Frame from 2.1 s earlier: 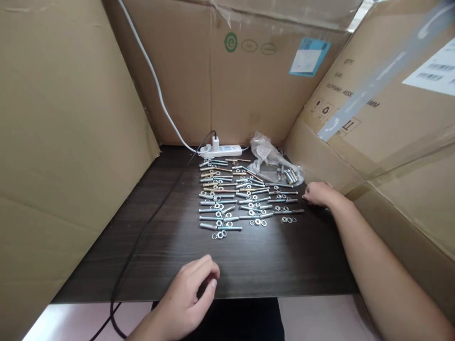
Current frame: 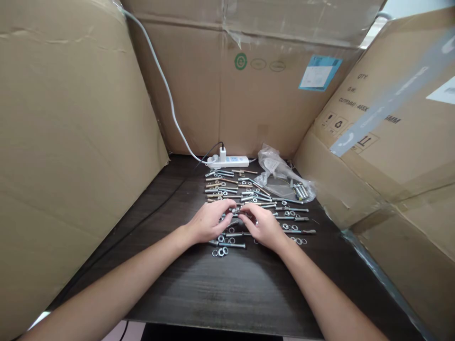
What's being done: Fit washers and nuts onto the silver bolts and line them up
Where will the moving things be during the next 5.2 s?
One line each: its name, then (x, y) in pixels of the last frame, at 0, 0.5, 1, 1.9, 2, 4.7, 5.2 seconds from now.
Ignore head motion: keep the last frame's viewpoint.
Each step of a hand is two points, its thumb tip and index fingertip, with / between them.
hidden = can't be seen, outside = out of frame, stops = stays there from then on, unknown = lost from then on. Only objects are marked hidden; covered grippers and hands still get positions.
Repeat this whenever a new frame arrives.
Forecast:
silver sleeve anchor bolt: (243, 212) (244, 218) (242, 222) (246, 221) (245, 222) (251, 219) (251, 218)
silver hex nut: (236, 210) (237, 216) (235, 221) (238, 221) (238, 221) (243, 218) (244, 217)
left hand: (232, 216)/(237, 212) (234, 221)/(239, 215) (234, 218)/(232, 226) (234, 221)/(238, 221) (234, 221)/(237, 222) unknown
right hand: (241, 218)/(241, 216) (240, 223)/(238, 217) (238, 228)/(237, 222) (241, 229)/(241, 222) (241, 229)/(242, 222) (247, 225)/(246, 219) (249, 225)/(247, 219)

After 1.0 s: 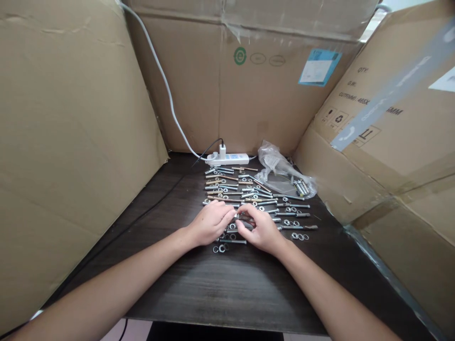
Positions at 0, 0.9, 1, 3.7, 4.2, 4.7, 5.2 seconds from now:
silver sleeve anchor bolt: (242, 217) (246, 216) (245, 217) (251, 215) stops
right hand: (238, 224)/(237, 217) (241, 224)/(242, 217) (242, 224)/(242, 217) (247, 220)/(246, 214) (249, 220)/(247, 215) (245, 223)/(247, 221) (245, 221)/(246, 216)

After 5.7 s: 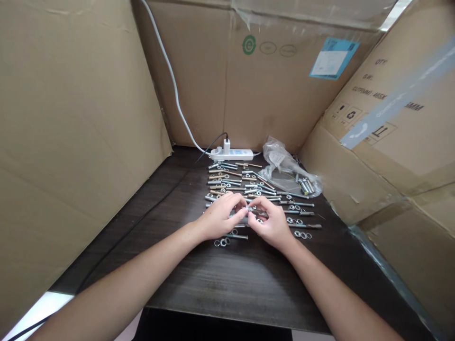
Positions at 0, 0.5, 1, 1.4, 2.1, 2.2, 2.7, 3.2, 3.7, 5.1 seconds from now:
left hand: (247, 211)/(246, 212) (243, 203)/(240, 217) (242, 213)/(251, 206) (246, 212)/(250, 205) (246, 214)/(249, 209) (246, 211)/(248, 209) (243, 209)/(246, 207) (247, 210)/(246, 211) (242, 211)/(245, 206) (247, 210)/(238, 228)

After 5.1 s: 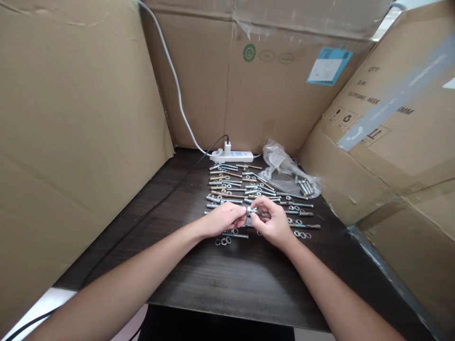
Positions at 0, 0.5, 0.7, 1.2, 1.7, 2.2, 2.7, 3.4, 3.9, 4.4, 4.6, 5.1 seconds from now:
silver hex nut: (249, 210) (249, 210) (250, 210) (250, 211) (249, 209) (248, 209) (248, 211) (248, 210) (244, 205) (239, 209) stops
silver flat washer: (255, 210) (255, 210) (255, 210) (255, 211) (254, 210) (254, 210) (253, 210) (253, 210) (253, 208) (248, 207) stops
left hand: (248, 208)/(238, 226) (248, 208)/(249, 210) (248, 209)/(246, 214) (246, 210)/(251, 210) (246, 208)/(245, 215) (245, 210)/(248, 211) (244, 211)/(250, 211) (243, 211)/(251, 209) (247, 207)/(244, 212) stops
right hand: (251, 217)/(253, 212) (252, 217)/(254, 213) (252, 217)/(255, 213) (252, 216)/(254, 212) (253, 215)/(255, 212) (252, 216)/(253, 213) (251, 216)/(252, 213) (252, 216)/(253, 212) (252, 214)/(254, 211) (249, 213)/(248, 208) (246, 214)/(242, 207) (247, 213)/(242, 205)

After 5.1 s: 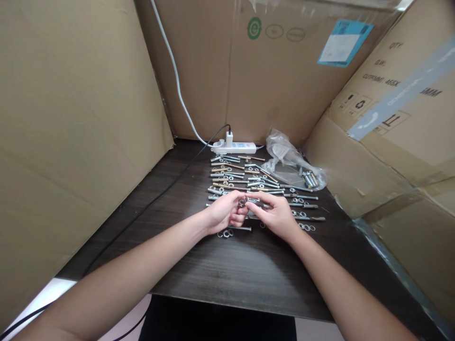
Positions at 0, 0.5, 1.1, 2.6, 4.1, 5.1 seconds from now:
silver sleeve anchor bolt: (256, 201) (259, 201) (256, 199) (282, 233) (280, 229) (280, 229)
silver hex nut: (241, 204) (242, 204) (239, 206) hidden hidden (275, 238)
left hand: (246, 198)/(244, 205) (249, 198)/(245, 206) (246, 198)/(244, 208) (263, 228)/(259, 229) (287, 264)/(285, 262) (271, 254)/(271, 254)
right hand: (249, 205)/(244, 198) (249, 204)/(248, 201) (255, 201)/(258, 206) (292, 235)/(287, 235) (285, 192)/(283, 194) (301, 182)/(297, 181)

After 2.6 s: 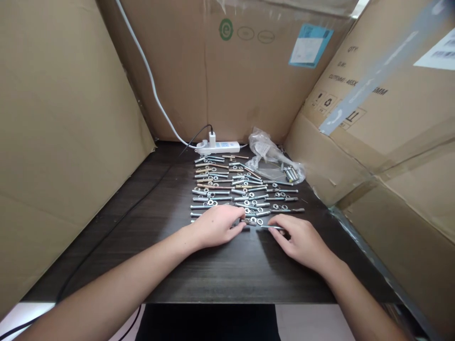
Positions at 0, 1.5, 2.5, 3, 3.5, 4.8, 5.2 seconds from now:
silver anchor bolt with nut and washers: hidden hidden hidden (288, 174) (288, 169) (249, 186) (239, 197)
left hand: (245, 225)/(242, 226) (270, 257)/(268, 255) (254, 249)/(254, 249) (243, 219)/(236, 226) (242, 219)/(233, 225) (231, 197)/(231, 197) (229, 197)/(233, 195)
right hand: (273, 229)/(269, 229) (266, 188)/(264, 191) (281, 178)/(278, 177) (292, 181)/(289, 176) (286, 174)/(289, 173) (248, 192)/(248, 187) (240, 203)/(239, 201)

